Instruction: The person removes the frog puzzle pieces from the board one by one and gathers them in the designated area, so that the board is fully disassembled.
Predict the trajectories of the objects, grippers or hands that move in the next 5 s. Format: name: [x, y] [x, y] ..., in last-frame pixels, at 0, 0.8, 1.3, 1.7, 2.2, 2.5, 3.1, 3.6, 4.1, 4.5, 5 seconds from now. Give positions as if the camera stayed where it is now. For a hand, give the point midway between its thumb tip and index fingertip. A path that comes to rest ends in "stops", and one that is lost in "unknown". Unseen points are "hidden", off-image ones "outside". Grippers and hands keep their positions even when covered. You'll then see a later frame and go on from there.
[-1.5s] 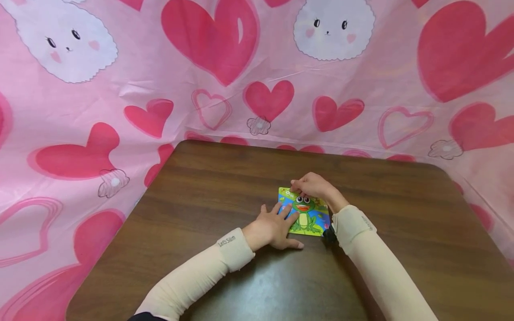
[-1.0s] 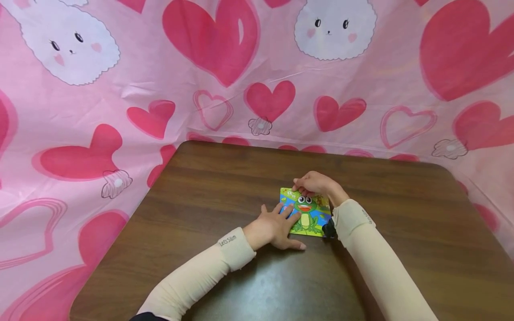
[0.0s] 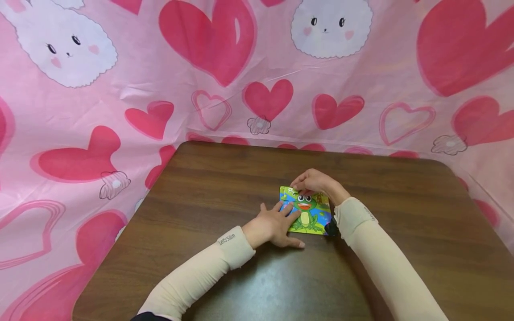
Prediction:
green and blue corner puzzle piece: [288, 193] [293, 192] [310, 185] [328, 186] [355, 191] [364, 192] [368, 197] stops
right hand: [292, 188] [293, 186] [312, 179] [332, 179] [359, 184] [368, 187] [369, 190] [373, 188] [375, 186] [376, 185] [379, 183]

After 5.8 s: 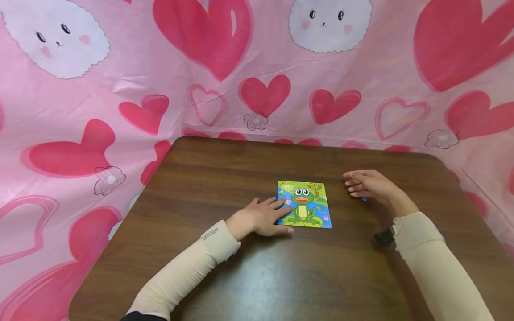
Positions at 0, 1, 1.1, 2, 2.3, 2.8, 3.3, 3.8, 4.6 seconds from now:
right hand: [350, 175] [315, 179] [314, 179] [308, 182] [307, 183] stops

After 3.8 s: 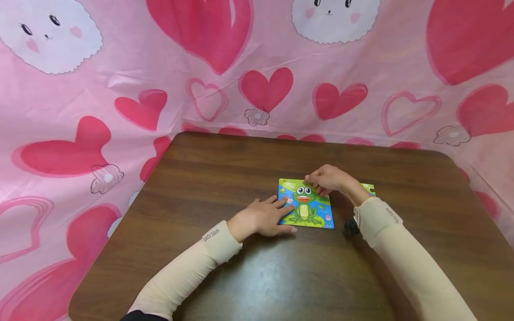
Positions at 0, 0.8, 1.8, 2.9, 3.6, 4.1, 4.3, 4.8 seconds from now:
frog eyes puzzle piece: [304, 188] [304, 188] [304, 188] [303, 189] [303, 190] [303, 190] [305, 188] [319, 184]
right hand: [306, 183] [306, 181] [307, 183] [306, 183] [306, 184] [307, 183] [308, 182] [321, 177]

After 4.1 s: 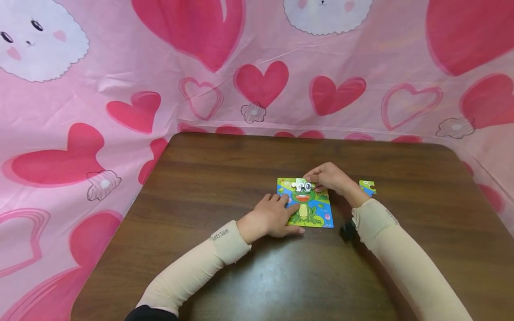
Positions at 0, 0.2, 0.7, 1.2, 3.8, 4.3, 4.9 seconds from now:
frog eyes puzzle piece: [303, 185] [305, 184] [319, 179] [339, 172] hidden [391, 190] [391, 190]
right hand: [306, 179] [307, 178] [321, 172] [342, 164] unknown

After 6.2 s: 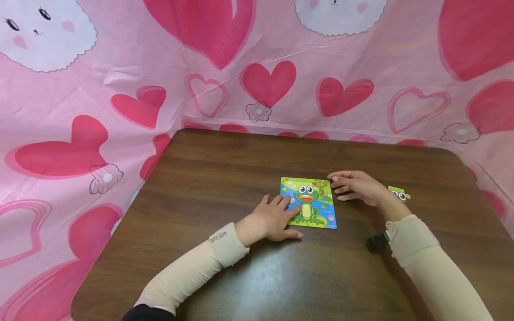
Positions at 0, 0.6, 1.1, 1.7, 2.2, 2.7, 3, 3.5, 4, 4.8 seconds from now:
left hand: [304, 223] [304, 223] [304, 223] [305, 222] [306, 221] [310, 219] [322, 221] [330, 230] [331, 230] unknown
right hand: [332, 178] [326, 182] stops

